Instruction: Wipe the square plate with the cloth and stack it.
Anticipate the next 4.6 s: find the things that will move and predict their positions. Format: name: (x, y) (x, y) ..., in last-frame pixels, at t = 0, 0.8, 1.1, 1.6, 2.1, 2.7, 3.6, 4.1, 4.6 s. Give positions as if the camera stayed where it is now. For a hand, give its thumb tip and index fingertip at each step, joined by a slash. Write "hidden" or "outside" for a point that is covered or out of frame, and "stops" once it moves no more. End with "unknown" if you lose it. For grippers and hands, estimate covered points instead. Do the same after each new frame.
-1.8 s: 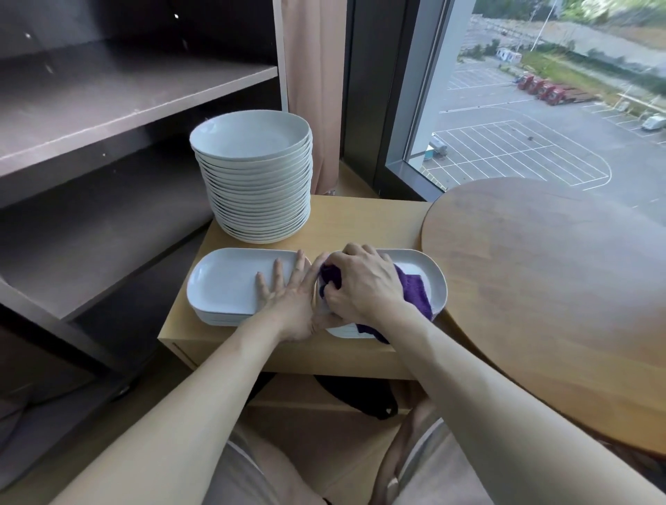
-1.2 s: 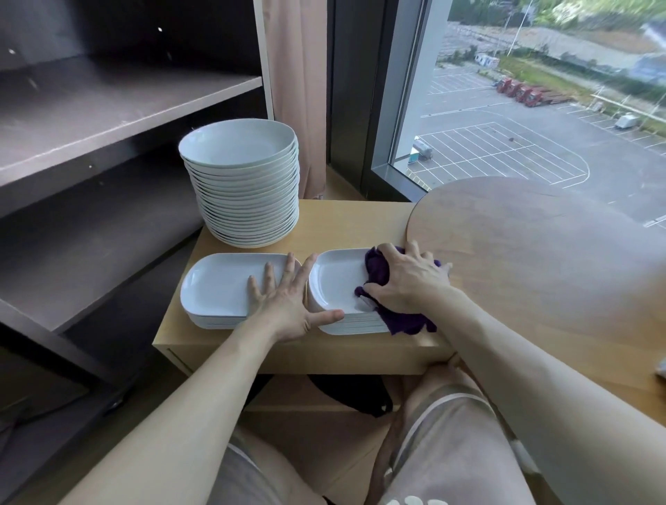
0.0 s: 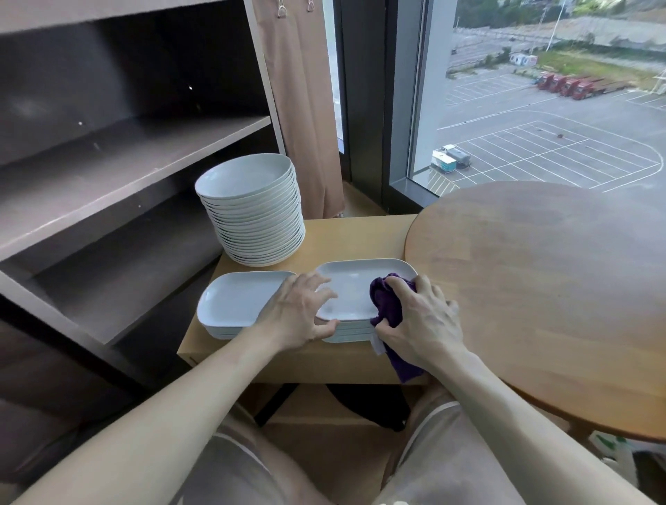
purple cloth: (392, 318) (387, 313) (388, 310) (386, 315) (388, 319) (387, 323) (372, 299) (407, 302) (377, 325)
white rounded rectangular plate: (363, 289) (358, 287) (354, 278) (297, 278) (253, 295) stops
left hand: (338, 319)/(337, 290) (309, 334)/(315, 331) (312, 312)/(315, 306) (256, 303)/(255, 306) (222, 324)/(220, 326) (331, 319)/(308, 267) (335, 330)/(311, 267) (336, 324)/(310, 267) (336, 325)/(310, 268)
right hand: (380, 317)/(388, 284) (377, 314)/(388, 282) (376, 311)/(390, 280) (378, 318)/(387, 286) (378, 320)/(386, 285) (375, 316)/(380, 292) (316, 297)/(312, 282) (385, 284)/(380, 274) (348, 309)/(342, 303)

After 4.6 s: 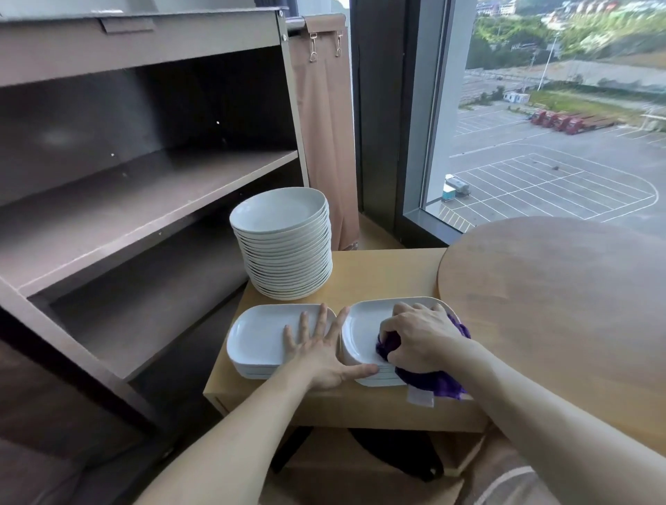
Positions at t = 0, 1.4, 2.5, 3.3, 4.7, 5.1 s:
purple cloth: (421, 370) (437, 365) (407, 335) (408, 358) (431, 354) (426, 363)
white rounded rectangular plate: (399, 331) (399, 331) (399, 331) (399, 331) (392, 317) (323, 306)
left hand: (377, 368)/(345, 305) (375, 370)/(343, 304) (375, 371)/(343, 306) (375, 371)/(343, 306) (347, 333)/(346, 335) (280, 321)/(273, 327)
right hand: (389, 351)/(382, 344) (414, 352)/(410, 344) (397, 330)/(401, 304) (406, 366)/(397, 334) (430, 364)/(421, 327) (420, 370)/(415, 330)

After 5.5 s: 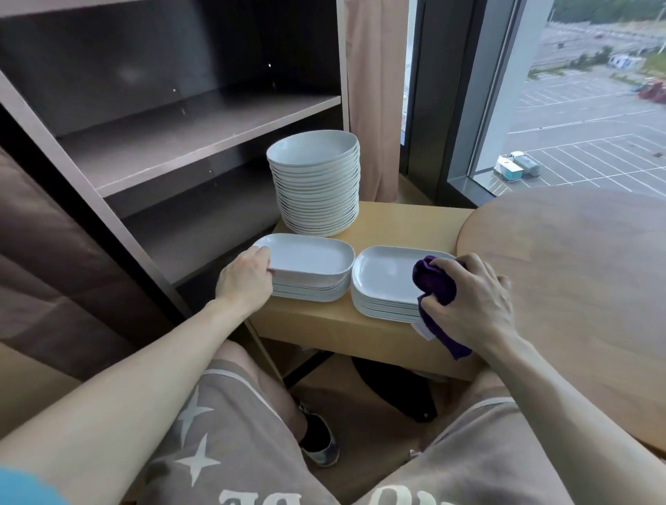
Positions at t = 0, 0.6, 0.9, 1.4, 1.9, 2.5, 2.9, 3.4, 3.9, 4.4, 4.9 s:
purple cloth: (435, 295) (456, 297) (454, 299) (418, 304) (403, 290) (445, 305) (419, 298) (410, 276) (428, 276) (410, 289) (428, 298)
left hand: (264, 268)/(264, 268) (357, 287)/(345, 245) (376, 298)/(364, 246) (376, 298)/(364, 246) (374, 293)/(366, 245) (373, 293)/(363, 247) (375, 307)/(365, 246) (382, 301)/(365, 241) stops
right hand: (426, 297)/(432, 264) (448, 292)/(454, 267) (448, 293)/(449, 271) (407, 291)/(390, 283) (372, 277)/(363, 261) (434, 292)/(418, 276) (386, 291)/(371, 278) (379, 262)/(367, 249) (417, 270)/(406, 256) (380, 286)/(364, 275) (403, 285)/(394, 266)

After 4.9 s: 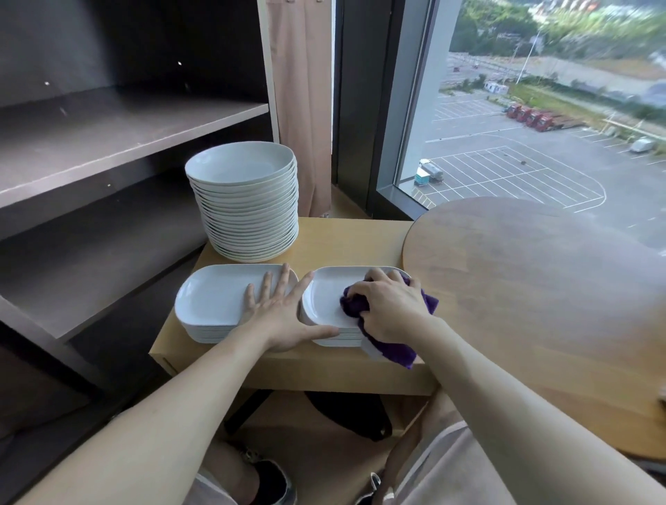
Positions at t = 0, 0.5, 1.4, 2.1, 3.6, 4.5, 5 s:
purple cloth: (385, 323) (388, 334) (388, 335) (387, 331) (389, 335) stops
white rounded rectangular plate: (359, 297) (359, 297) (359, 297) (363, 290) (243, 296) (236, 292) (236, 292)
left hand: (338, 331)/(311, 269) (338, 331)/(310, 268) (339, 327)/(346, 251) (342, 336)/(333, 244) (296, 286)/(264, 264) (330, 329)/(308, 264) (331, 330)/(309, 271)
right hand: (358, 312)/(346, 291) (383, 337)/(379, 296) (382, 335)/(383, 293) (384, 333)/(383, 292) (384, 337)/(382, 299) (384, 335)/(381, 299) (369, 317)/(354, 301)

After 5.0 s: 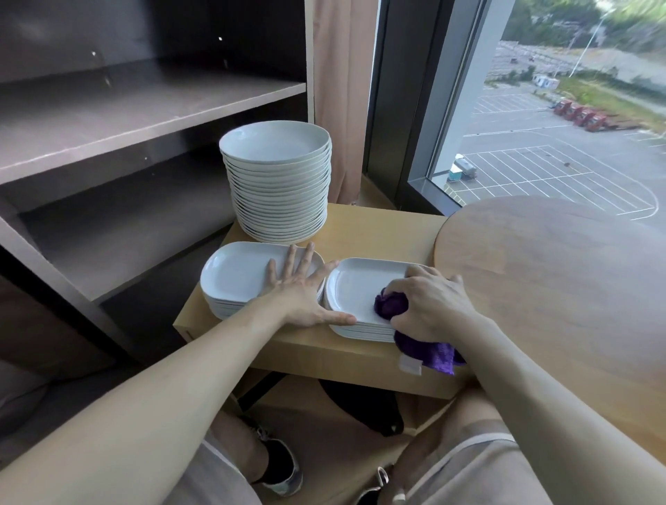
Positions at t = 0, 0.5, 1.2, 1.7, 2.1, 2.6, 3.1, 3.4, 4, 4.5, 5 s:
purple cloth: (416, 335) (377, 307) (431, 334) (376, 317) (395, 292) (414, 317) (378, 305) (384, 290) (417, 322) (388, 309) (394, 323)
left hand: (354, 322)/(336, 258) (347, 321)/(338, 260) (352, 319)/(333, 257) (349, 323)/(336, 256) (355, 320)/(333, 257) (353, 321)/(333, 257) (341, 326)/(335, 258) (354, 324)/(335, 259) (353, 325)/(336, 257) (338, 318)/(336, 261) (355, 324)/(333, 258)
right hand: (395, 312)/(380, 294) (337, 297)/(331, 274) (416, 309)/(409, 300) (337, 301)/(329, 288) (366, 281)/(370, 261) (382, 295)/(392, 294) (331, 285)/(336, 286) (341, 271)/(348, 271) (384, 296)/(390, 302) (332, 283)/(339, 283) (379, 312)/(393, 285)

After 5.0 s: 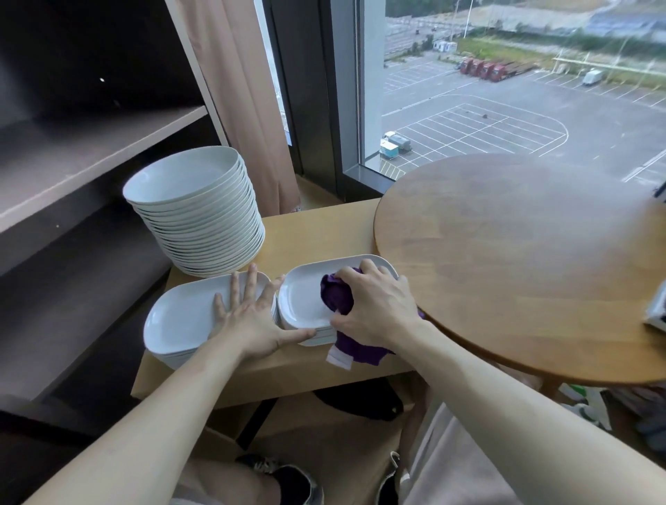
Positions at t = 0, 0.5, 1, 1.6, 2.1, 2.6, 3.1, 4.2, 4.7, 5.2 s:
purple cloth: (352, 318) (394, 330) (393, 332) (391, 331) (380, 319) (373, 332) (373, 332) (361, 303) (332, 309) (363, 310)
white rounded rectangular plate: (336, 292) (336, 292) (336, 292) (340, 284) (286, 270) (210, 308) (214, 310) (201, 310) stops
left hand: (315, 330)/(279, 272) (313, 331)/(279, 269) (350, 330)/(337, 247) (352, 326)/(344, 238) (299, 313)/(290, 221) (217, 355)/(216, 256) (243, 350)/(233, 255) (314, 338)/(290, 268) stops
right hand: (334, 311)/(340, 282) (377, 317)/(374, 287) (375, 319)/(373, 285) (374, 316)/(373, 285) (371, 312)/(366, 278) (363, 329)/(357, 296) (365, 327)/(358, 295) (334, 280)/(345, 270) (291, 297)/(281, 286) (344, 300)/(332, 283)

